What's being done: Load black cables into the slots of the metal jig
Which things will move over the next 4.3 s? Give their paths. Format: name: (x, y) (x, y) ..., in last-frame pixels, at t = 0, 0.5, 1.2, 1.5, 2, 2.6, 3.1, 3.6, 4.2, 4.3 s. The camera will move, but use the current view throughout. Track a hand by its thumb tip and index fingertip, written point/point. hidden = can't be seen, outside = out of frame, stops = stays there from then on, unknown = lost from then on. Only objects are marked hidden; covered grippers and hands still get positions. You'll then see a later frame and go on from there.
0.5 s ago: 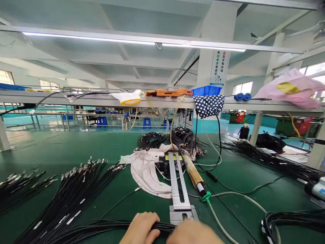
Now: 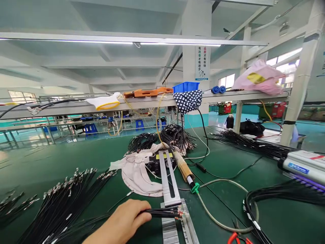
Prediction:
bundle of black cables: (104, 219) (108, 240) (102, 240) (102, 240) (98, 241) (103, 240) (97, 243) outside (90, 242) outside
black cable with metal connector: hidden hidden (160, 215) (160, 214) (158, 213) (160, 219) (160, 220) stops
left hand: (150, 219)/(151, 225) (156, 228)/(157, 234) (154, 218)/(154, 226) (153, 219)/(153, 225) (149, 214)/(153, 220) (148, 217)/(154, 226) (149, 221)/(161, 222) (154, 224)/(166, 224) (153, 235)/(158, 234) outside/(158, 241)

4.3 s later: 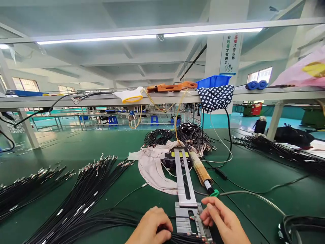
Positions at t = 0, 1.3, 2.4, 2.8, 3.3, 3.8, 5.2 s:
bundle of black cables: (114, 219) (118, 215) (115, 215) (115, 215) (113, 217) (115, 216) (108, 222)
black cable with metal connector: hidden (174, 226) (174, 224) (173, 224) (173, 226) (174, 216) (176, 221)
left hand: (166, 235)/(172, 233) (163, 213)/(166, 221) (160, 208)/(164, 216) (161, 220)/(165, 229) (160, 219)/(164, 224) (160, 208)/(163, 216) (167, 219)/(178, 224)
right hand: (208, 200)/(200, 202) (204, 203)/(202, 211) (203, 205)/(202, 213) (195, 214)/(200, 233) (198, 212)/(202, 233) (202, 205)/(207, 225) (194, 224)/(185, 216)

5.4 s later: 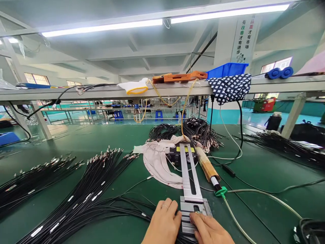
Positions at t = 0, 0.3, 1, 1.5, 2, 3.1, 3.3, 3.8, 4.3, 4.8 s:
bundle of black cables: (114, 212) (117, 212) (122, 208) (123, 209) (118, 209) (116, 212) (117, 211) (120, 211) (120, 212) (108, 214)
black cable with metal connector: hidden hidden (179, 211) (184, 217) (189, 220) (184, 220) stops
black cable with metal connector: hidden hidden hidden hidden hidden (181, 231) (182, 229) (182, 222) (183, 222) (185, 226)
left hand: (176, 216)/(179, 216) (171, 220)/(178, 217) (173, 212)/(174, 218) (176, 212)/(179, 220) (179, 218)/(185, 223) (171, 226)/(177, 231) (171, 222)/(177, 228) (173, 214)/(175, 225) (175, 214)/(177, 226) (176, 221)/(183, 228)

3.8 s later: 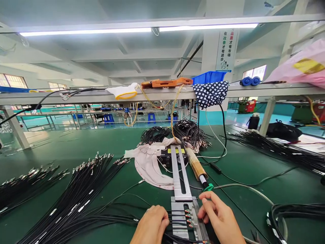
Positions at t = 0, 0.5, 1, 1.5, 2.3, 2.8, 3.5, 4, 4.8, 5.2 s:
bundle of black cables: (109, 220) (109, 221) (97, 225) (95, 225) (96, 223) (105, 221) (109, 222) (111, 221) stops
left hand: (164, 217)/(166, 228) (165, 216)/(168, 229) (167, 224)/(173, 229) (173, 236)/(172, 229) (165, 228)/(170, 232) (164, 233)/(170, 237) (167, 230)/(172, 233) (167, 228)/(171, 241) (165, 230)/(170, 237) (168, 233)/(170, 240)
right hand: (201, 197)/(198, 201) (200, 199)/(197, 204) (190, 223)/(182, 222) (190, 235)/(179, 234) (190, 230)/(183, 234) (195, 202)/(189, 207) (198, 199)/(195, 206) (200, 197)/(197, 204) (200, 201)/(196, 207) (201, 202)/(197, 208)

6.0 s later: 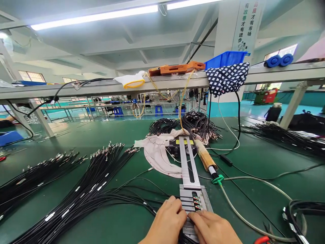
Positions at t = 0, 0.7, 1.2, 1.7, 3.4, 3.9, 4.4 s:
bundle of black cables: (112, 199) (119, 199) (124, 200) (125, 199) (109, 201) (114, 199) (120, 200)
black cable with metal connector: hidden (184, 228) (184, 215) (185, 217) (182, 222) (185, 222) (186, 222)
left hand: (180, 220)/(183, 224) (173, 229)/(180, 228) (175, 213)/(176, 220) (169, 207)/(169, 218) (172, 216)/(182, 223) (180, 224)/(183, 226) (174, 227)/(180, 230)
right hand: (199, 222)/(187, 219) (202, 202)/(194, 203) (214, 192)/(210, 198) (215, 193)/(210, 200) unknown

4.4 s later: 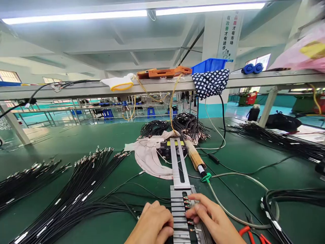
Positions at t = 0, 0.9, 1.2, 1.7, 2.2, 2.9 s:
bundle of black cables: (107, 209) (104, 210) (100, 209) (95, 212) (99, 210) (101, 210)
left hand: (165, 231)/(170, 234) (170, 220)/(169, 227) (171, 224)/(170, 227) (176, 227)/(173, 233) (167, 239)/(174, 240) outside
right hand: (194, 203)/(186, 201) (197, 203)/(193, 202) (193, 224)/(183, 216) unknown

